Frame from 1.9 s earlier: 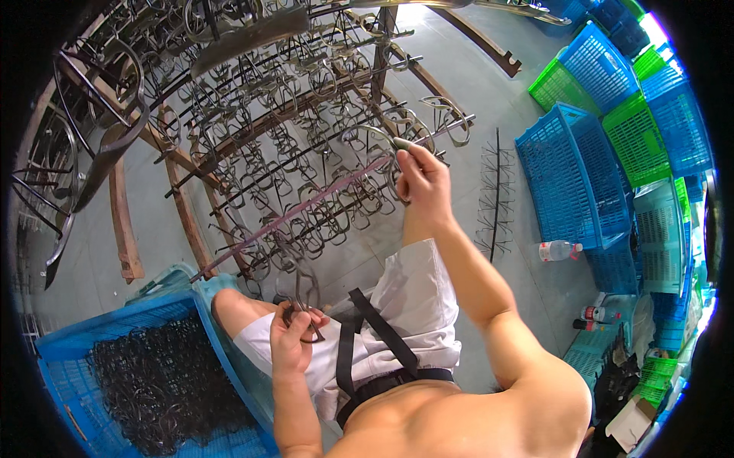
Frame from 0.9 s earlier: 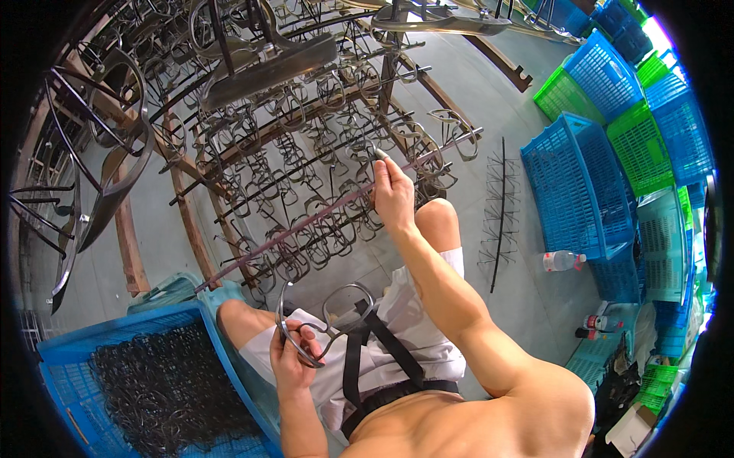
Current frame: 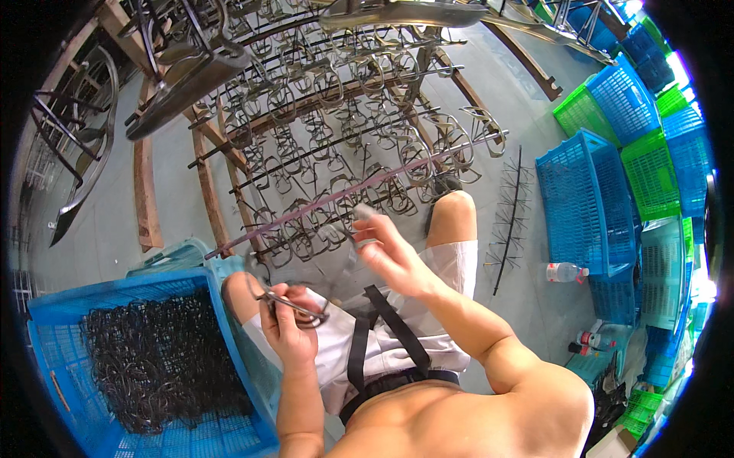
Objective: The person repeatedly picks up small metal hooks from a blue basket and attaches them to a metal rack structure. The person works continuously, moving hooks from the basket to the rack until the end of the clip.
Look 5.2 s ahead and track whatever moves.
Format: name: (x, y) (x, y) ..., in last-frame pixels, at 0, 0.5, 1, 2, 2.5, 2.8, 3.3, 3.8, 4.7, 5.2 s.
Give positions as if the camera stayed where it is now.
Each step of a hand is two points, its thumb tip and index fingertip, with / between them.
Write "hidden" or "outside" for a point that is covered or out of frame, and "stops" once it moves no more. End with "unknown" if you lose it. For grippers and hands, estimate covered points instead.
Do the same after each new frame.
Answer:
dark eyeglass frame: (292, 303) (390, 167) (372, 166) (362, 168) (323, 197) stops
dark eyeglass frame: (281, 298) (308, 279) (296, 280) (297, 280) (291, 284) (306, 230) (317, 193) (316, 195) hidden hidden
dark eyeglass frame: hidden hidden hidden hidden hidden hidden hidden hidden (209, 299) (192, 311)
dark eyeglass frame: hidden hidden hidden hidden hidden hidden hidden hidden (210, 305) (196, 325)
left hand: (286, 304)/(288, 288) (308, 292)/(317, 275) (283, 282)/(303, 277) (280, 283)/(290, 276) (280, 277)/(277, 271) (290, 242)/(283, 231) (241, 229)/(249, 225) (245, 230)/(252, 225) (214, 307)/(206, 307) (194, 320)/(180, 316)
right hand: (359, 265)/(350, 227) (390, 177)/(392, 167) (385, 158)/(373, 159) (366, 167)/(365, 164) (374, 186)/(385, 165) (332, 225)/(327, 209) (333, 180)/(323, 191) (316, 188)/(318, 177) (360, 225)/(360, 212) (211, 321)/(191, 303)

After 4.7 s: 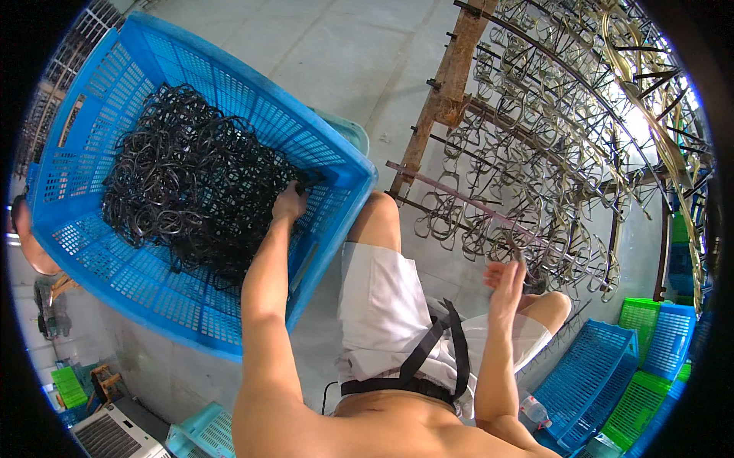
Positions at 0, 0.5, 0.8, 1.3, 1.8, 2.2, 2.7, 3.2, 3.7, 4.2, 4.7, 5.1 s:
purple pronged rod: (505, 220) (505, 220) (505, 220) (505, 220) (505, 220) (505, 220) (505, 220) (505, 220) (505, 220) (505, 220) (498, 215) (551, 224)
dark eyeglass frame: (305, 183) (342, 194) (399, 291) (441, 359) (485, 192) (478, 188) (477, 189) (472, 188) (466, 191) hidden hidden hidden
dark eyeglass frame: (300, 188) (321, 206) (377, 283) (392, 358) (401, 186) (425, 175) (421, 175) (418, 179) (429, 171) (407, 163) (389, 157) (373, 138)
left hand: (304, 193)/(293, 185) (321, 199)/(316, 183) (381, 298)/(393, 239) (410, 322)/(418, 326) (432, 202)/(440, 189) (457, 182)/(453, 180) (452, 181)/(452, 185) (452, 185)/(454, 191) (455, 173)/(456, 185) (428, 147)/(421, 152) (393, 171)/(402, 161) (404, 146)/(412, 120)
right hand: (511, 262)/(512, 251) (365, 224)/(369, 192) (386, 283)/(383, 270) (458, 343)/(455, 330) (487, 202)/(488, 194) (490, 196)/(483, 187) (485, 193)/(478, 182) (479, 194)/(487, 183) (472, 204)/(481, 189) (546, 329)/(542, 318) (598, 282)/(602, 278) (652, 311)/(658, 307)

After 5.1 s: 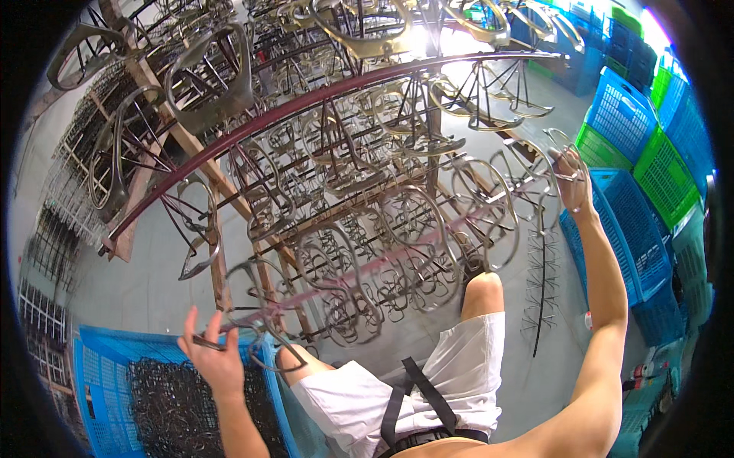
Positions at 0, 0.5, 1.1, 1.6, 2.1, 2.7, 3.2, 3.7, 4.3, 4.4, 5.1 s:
purple pronged rod: (384, 259) (367, 195) (337, 191) stops
dark pronged rod: (542, 286) (542, 286) (542, 286) (533, 274) (532, 304) (539, 358) (407, 272) (397, 272) stops
dark eyeglass frame: (213, 341) (194, 276) hidden hidden hidden (430, 317) (313, 356) (298, 321) (304, 324) (306, 328) (316, 375)
left hand: (231, 331)/(220, 319) (222, 272)/(216, 269) (163, 272)/(159, 273) (165, 291)/(168, 297) (313, 314)/(304, 310) (413, 300)/(426, 298) (291, 336)/(295, 330) (291, 311)/(295, 312) (296, 314)/(300, 315) (297, 315)/(301, 316) (316, 353)/(315, 344)
right hand: (552, 168)/(552, 158) (510, 137)/(505, 133) (577, 198)/(579, 195) (525, 331)/(532, 341) (534, 362)/(537, 362) (650, 379)/(671, 355) (488, 222)/(489, 197) (512, 228)/(520, 223) outside outside outside

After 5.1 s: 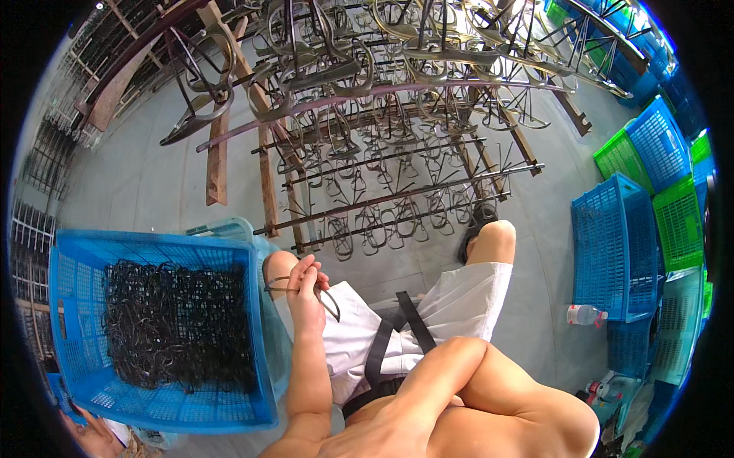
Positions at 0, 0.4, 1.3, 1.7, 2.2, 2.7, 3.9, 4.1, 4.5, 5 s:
dark eyeglass frame: (305, 293) (303, 297) (343, 299) (345, 302) (318, 306) (336, 302) (544, 164) (515, 162) (506, 161) (499, 157)
bunch of dark eyeglass frames: hidden hidden hidden hidden hidden hidden hidden hidden (185, 302) (213, 311)
left hand: (310, 267)/(310, 257) (310, 272)/(311, 261) (358, 320)/(342, 316) (359, 319)/(347, 316) (348, 299)/(354, 281) (361, 295)/(363, 265) (242, 343)/(232, 323) (231, 337)/(221, 322) (181, 301)/(170, 290) (200, 317)/(199, 303)
right hand: outside outside (384, 321)/(347, 317) (383, 328)/(360, 322) (383, 319)/(359, 300) (374, 305)/(373, 303) (563, 168)/(559, 166) (532, 163)/(527, 160) (525, 155)/(519, 153) (516, 158)/(511, 156)

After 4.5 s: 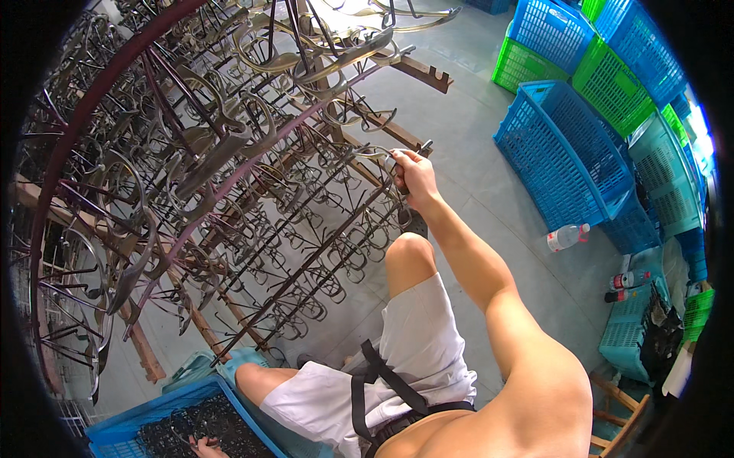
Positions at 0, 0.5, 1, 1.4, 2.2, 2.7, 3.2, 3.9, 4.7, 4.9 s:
bunch of dark eyeglass frames: (204, 435) (226, 433) (210, 440) (243, 424) (285, 396) (285, 389) (287, 386) (281, 390) stops
dark eyeglass frame: hidden hidden hidden hidden (370, 198) (354, 192) (351, 196) (353, 195) (353, 192) (346, 192)
left hand: (200, 437)/(188, 432) (220, 443)/(213, 432) (211, 457)/(200, 449) (244, 441)/(227, 418) (268, 418)/(263, 399) (269, 410)/(266, 390) (272, 409)/(268, 387) (270, 411)/(263, 390) stops
right hand: (397, 152)/(391, 153) (388, 162)/(384, 162) (397, 147)/(394, 151) (270, 385)/(244, 366) (377, 195)/(370, 192) (363, 177)/(357, 182) (358, 186)/(350, 185) (357, 183)/(351, 189) (361, 180)/(356, 184) (352, 188)/(346, 188)

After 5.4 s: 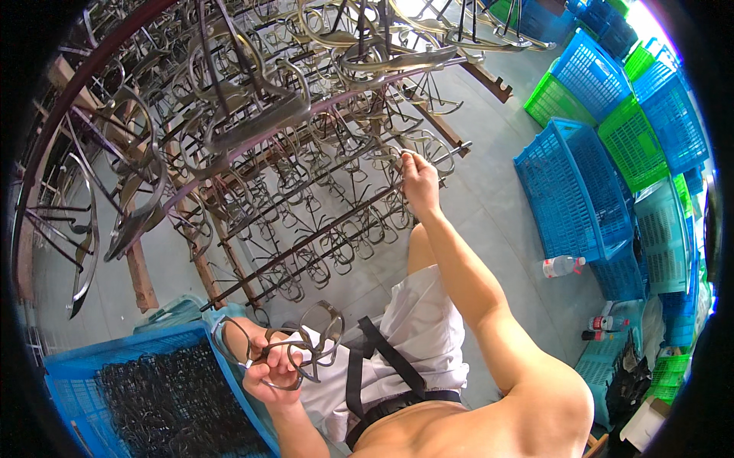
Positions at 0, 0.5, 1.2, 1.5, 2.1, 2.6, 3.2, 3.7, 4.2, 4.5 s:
bunch of dark eyeglass frames: (282, 343) (274, 338) (295, 339) (309, 327) (307, 335) (307, 342) (289, 336) (288, 336) (283, 344) (283, 340)
dark eyeglass frame: hidden hidden (332, 327) (330, 279) (363, 189) (352, 192) (348, 190) (354, 189) (358, 202) (358, 202)
dark eyeglass frame: hidden hidden hidden hidden hidden hidden hidden hidden (305, 301) (312, 278)
left hand: (263, 370)/(261, 343) (281, 357)/(266, 329) (305, 342)/(302, 330) (313, 334)/(312, 328) (313, 346)/(307, 328) (310, 357)/(308, 343) (292, 352)/(283, 341) (289, 350)/(279, 343) (298, 352)/(286, 350) (292, 339)/(281, 325)
right hand: (404, 156)/(401, 154) (331, 296)/(316, 275) (345, 296)/(339, 295) (361, 263)/(349, 251) (373, 181)/(369, 177) (363, 179)/(355, 178) (357, 180)/(355, 183) (360, 180)/(356, 179) (321, 310)/(319, 288) (327, 282)/(329, 258)

